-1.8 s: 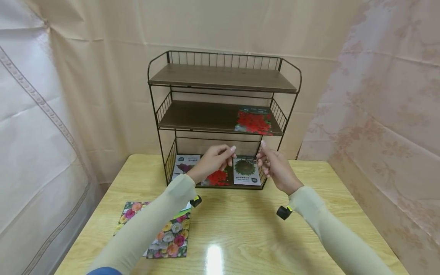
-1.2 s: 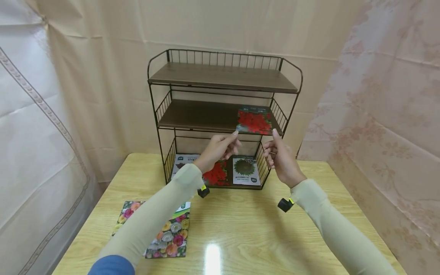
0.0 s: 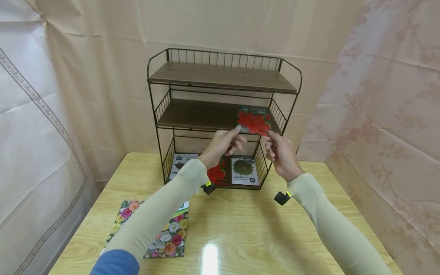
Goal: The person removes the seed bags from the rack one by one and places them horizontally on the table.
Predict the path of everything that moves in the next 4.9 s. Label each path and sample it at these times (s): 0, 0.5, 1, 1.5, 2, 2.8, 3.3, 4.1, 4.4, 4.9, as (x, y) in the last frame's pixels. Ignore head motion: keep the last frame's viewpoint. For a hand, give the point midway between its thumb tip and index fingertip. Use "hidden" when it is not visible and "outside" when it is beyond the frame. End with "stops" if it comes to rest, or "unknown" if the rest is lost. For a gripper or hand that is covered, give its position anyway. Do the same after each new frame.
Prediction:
red flower seed packet: (254, 121) (255, 119) (254, 120) (255, 120) (252, 126) (245, 138) (239, 144) (232, 153) (231, 157) (227, 163)
left hand: (243, 135) (245, 136) (243, 139) (243, 142) (238, 151) (229, 166) (224, 174) (217, 186) (215, 190) (211, 196)
right hand: (268, 135) (269, 137) (268, 139) (270, 141) (267, 150) (260, 164) (256, 171) (250, 183) (249, 186) (245, 192)

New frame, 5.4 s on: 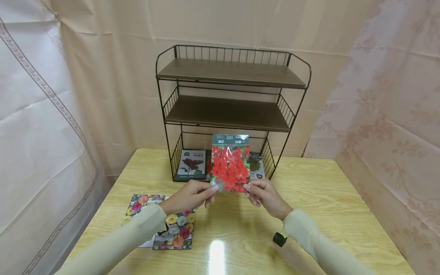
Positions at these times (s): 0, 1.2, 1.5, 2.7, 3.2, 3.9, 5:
red flower seed packet: (230, 163) (222, 179) (219, 184) (216, 197) (215, 202) (214, 210) (212, 219)
left hand: (215, 196) (208, 211) (206, 215) (201, 227) (200, 232) (199, 238) (197, 249)
right hand: (248, 192) (240, 205) (237, 207) (231, 221) (230, 226) (229, 234) (228, 244)

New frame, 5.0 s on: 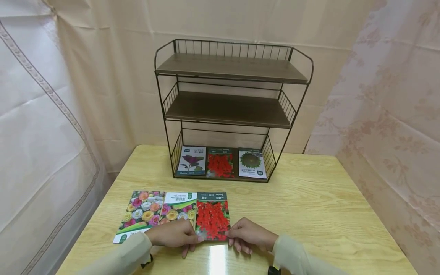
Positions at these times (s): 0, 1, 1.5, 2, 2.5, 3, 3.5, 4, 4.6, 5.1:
left hand: (197, 246) (196, 245) (196, 218) (192, 200) (186, 184) (184, 178) (184, 176) (180, 175) (181, 177) (183, 180)
right hand: (229, 241) (231, 244) (230, 236) (225, 218) (218, 199) (212, 185) (209, 178) (204, 175) stops

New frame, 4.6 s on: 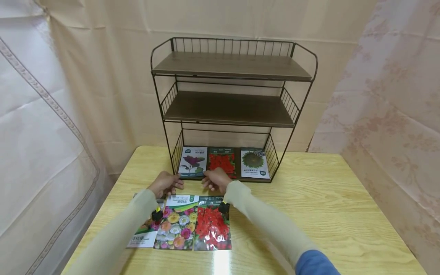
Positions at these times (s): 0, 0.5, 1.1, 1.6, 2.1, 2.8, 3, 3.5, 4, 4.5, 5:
white seed packet with purple plant: (192, 162) (194, 164) (195, 164) (195, 165) (195, 166) (195, 166) (196, 167) (198, 170) (200, 170) (204, 175) (207, 177)
left hand: (182, 179) (184, 181) (184, 179) (186, 178) (186, 181) (187, 184) (188, 185) (190, 188) (193, 189) (197, 193) (201, 197)
right hand: (204, 177) (203, 178) (203, 178) (204, 177) (204, 181) (206, 181) (208, 182) (211, 185) (214, 186) (218, 191) (223, 193)

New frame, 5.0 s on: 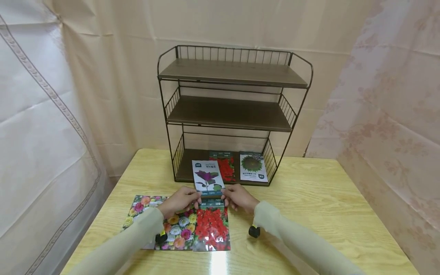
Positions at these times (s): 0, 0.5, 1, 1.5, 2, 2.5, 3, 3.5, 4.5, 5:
white seed packet with purple plant: (208, 178) (212, 181) (216, 184) (219, 187) (222, 189) (226, 192) (230, 196) (234, 198) (242, 209) (245, 214)
left hand: (202, 198) (206, 202) (210, 205) (213, 208) (215, 211) (217, 215) (222, 219) (225, 223) (234, 234) (237, 239)
right hand: (223, 194) (227, 198) (232, 202) (235, 205) (237, 208) (240, 213) (245, 217) (249, 220) (257, 226) (260, 231)

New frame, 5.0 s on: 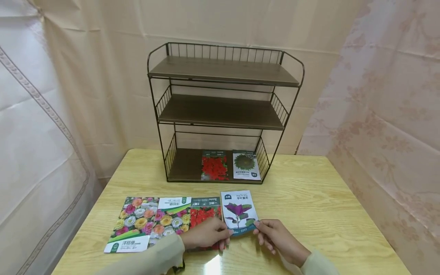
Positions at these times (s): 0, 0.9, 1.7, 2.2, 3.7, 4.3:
white seed packet with purple plant: (239, 212) (242, 217) (243, 220) stops
left hand: (232, 238) (232, 244) (232, 250) (231, 245) (208, 189) (202, 182)
right hand: (254, 229) (258, 238) (260, 246) (265, 248) (240, 198) (235, 187)

